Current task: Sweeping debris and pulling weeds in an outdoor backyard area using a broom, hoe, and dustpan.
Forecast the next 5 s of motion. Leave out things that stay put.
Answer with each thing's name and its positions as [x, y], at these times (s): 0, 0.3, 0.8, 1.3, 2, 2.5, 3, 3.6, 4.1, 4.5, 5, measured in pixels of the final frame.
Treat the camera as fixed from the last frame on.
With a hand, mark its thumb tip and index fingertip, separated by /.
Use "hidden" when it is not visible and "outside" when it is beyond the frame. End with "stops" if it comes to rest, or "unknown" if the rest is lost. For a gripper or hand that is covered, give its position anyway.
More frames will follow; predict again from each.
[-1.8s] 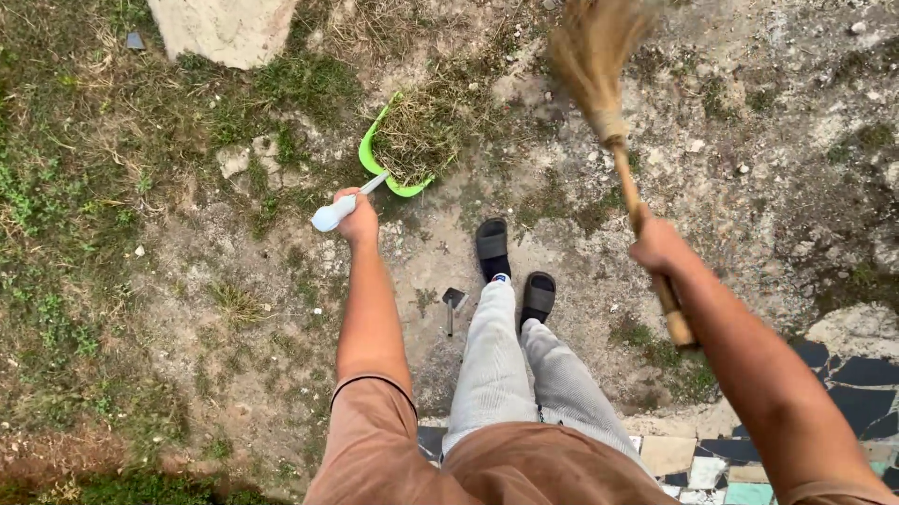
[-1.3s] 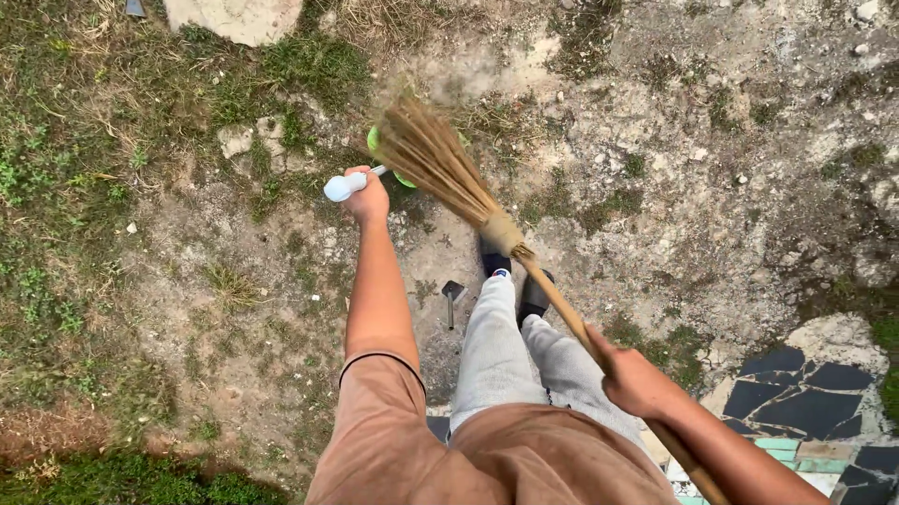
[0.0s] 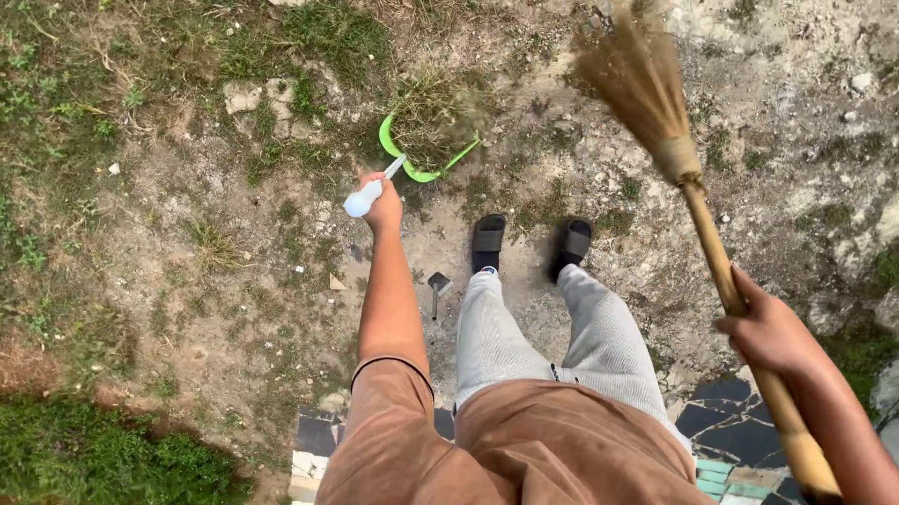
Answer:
straw broom with wooden handle: [687, 175] [593, 165] [615, 168] [592, 146] outside [515, 52] outside outside outside outside [485, 108]
green dustpan with long white handle: [417, 156] [442, 171] [457, 189] [457, 203] [399, 208] [381, 148] [383, 137] [385, 140] [387, 140] [391, 148] [376, 197]
pile of dry grass and weeds: [437, 116] [437, 116] [466, 161] [410, 159] stops
left hand: [384, 182]/[383, 176] [419, 204]/[418, 201] [425, 226]/[423, 226] [438, 235]/[433, 236] [394, 247]/[390, 246] [372, 207]/[368, 206] [367, 196]/[364, 195] [373, 200]/[368, 200] [373, 198]/[368, 196] [374, 209]/[368, 206] [368, 242]/[362, 240]
right hand: [712, 321]/[731, 266] [653, 273]/[641, 233] [784, 258]/[739, 203] [701, 228]/[671, 184] [764, 8]/outside [688, 68]/[635, 38] outside outside [736, 24]/outside [740, 82]/[714, 22] [587, 148]/[557, 115]

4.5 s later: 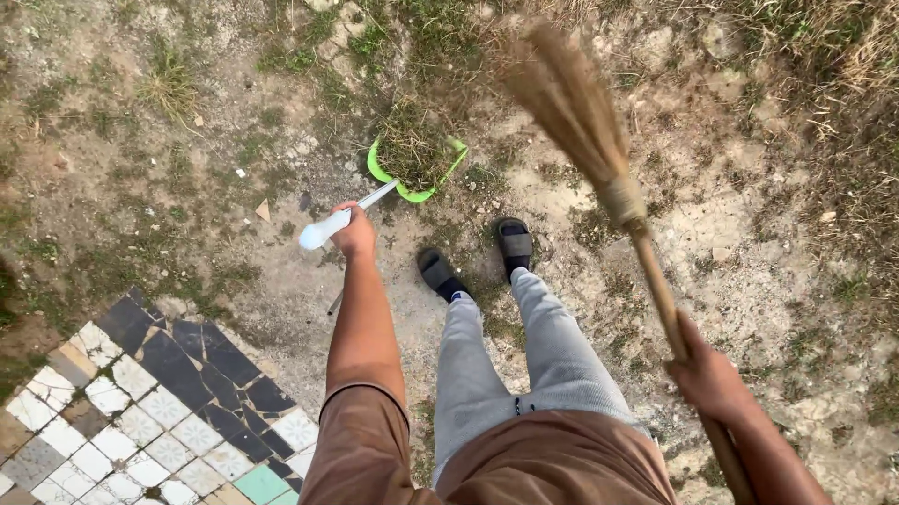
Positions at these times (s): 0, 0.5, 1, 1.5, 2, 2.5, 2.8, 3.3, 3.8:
straw broom with wooden handle: [632, 219] [503, 214] [551, 211] [396, 281] [510, 120] [397, 244] [449, 247] [413, 261] [375, 289]
green dustpan with long white handle: [409, 174] [364, 200] [318, 223] [286, 239] [280, 239] [271, 238] [268, 242] [266, 241] [264, 248]
pile of dry grass and weeds: [416, 143] [416, 143] [416, 143] [264, 237] [239, 233] [239, 233] [239, 233] [239, 233] [205, 254]
left hand: [355, 209]/[352, 203] [328, 229]/[324, 224] [284, 246]/[280, 243] [270, 251]/[265, 249] [252, 260]/[247, 258] [251, 254]/[246, 252] [250, 258]/[244, 257] [249, 257]/[244, 256] [251, 265]/[247, 263]
right hand: [667, 362]/[683, 309] [547, 307]/[546, 265] [585, 341]/[600, 289] [465, 372]/[459, 322] [551, 251]/[566, 204] [475, 324]/[462, 278] [514, 370]/[518, 315] [464, 354]/[467, 307] [451, 399]/[454, 340]

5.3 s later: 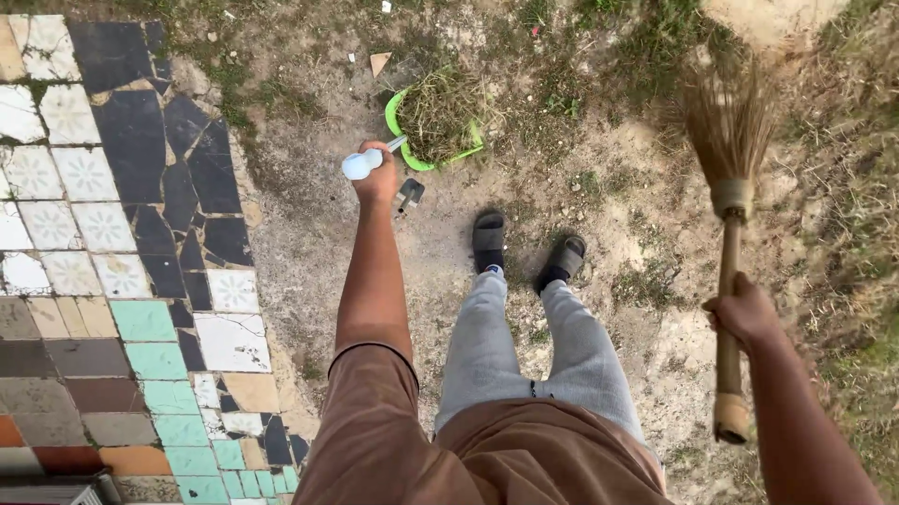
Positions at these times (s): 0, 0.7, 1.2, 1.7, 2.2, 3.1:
straw broom with wooden handle: [732, 212] [557, 253] [787, 185] outside outside hidden
green dustpan with long white handle: [421, 135] [400, 144] [450, 38] outside outside hidden
pile of dry grass and weeds: [441, 114] [414, 129] outside outside outside outside
left hand: [388, 152]/[387, 150] [377, 142]/[379, 144] [359, 30]/[356, 35] outside outside unknown
right hand: [702, 309]/[721, 287] [636, 399]/[629, 333] [818, 434]/[869, 356] outside outside unknown

